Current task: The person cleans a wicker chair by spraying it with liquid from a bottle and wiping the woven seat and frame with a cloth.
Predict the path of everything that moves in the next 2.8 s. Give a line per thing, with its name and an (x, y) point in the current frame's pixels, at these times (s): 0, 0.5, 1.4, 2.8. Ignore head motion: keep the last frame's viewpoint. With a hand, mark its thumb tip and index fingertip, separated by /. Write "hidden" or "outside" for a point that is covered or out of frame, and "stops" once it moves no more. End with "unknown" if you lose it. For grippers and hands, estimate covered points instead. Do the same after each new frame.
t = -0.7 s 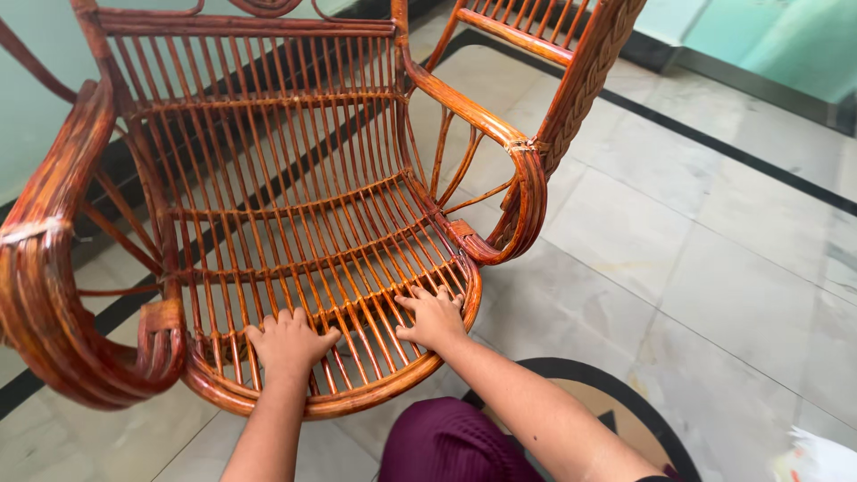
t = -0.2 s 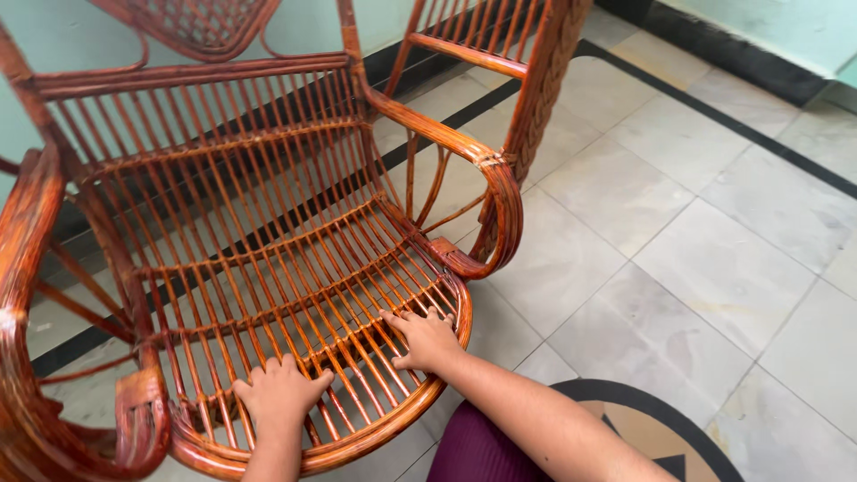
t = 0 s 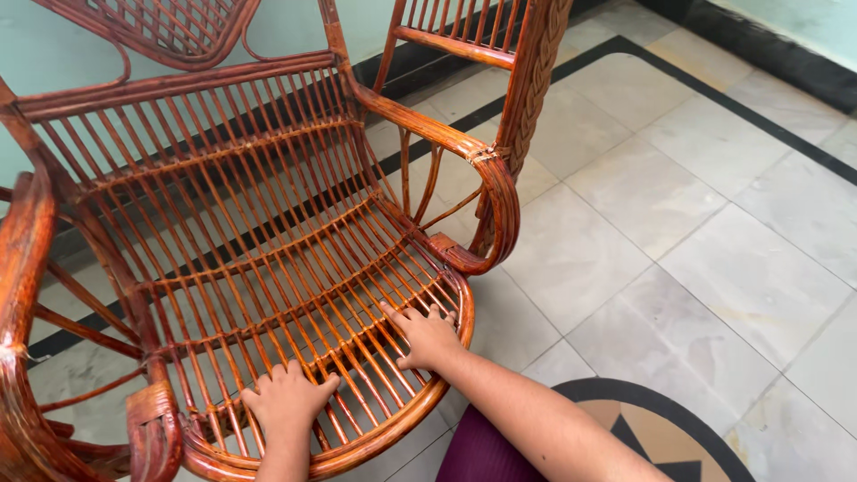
reddish-brown wicker chair: (265, 254) (287, 253) (245, 314) (234, 308)
left hand: (334, 381)/(290, 370) (344, 386)/(306, 380) (340, 415)/(303, 409) (339, 377)/(287, 358)
right hand: (399, 369)/(383, 303) (415, 377)/(393, 316) (380, 402)/(374, 354) (372, 375)/(369, 326)

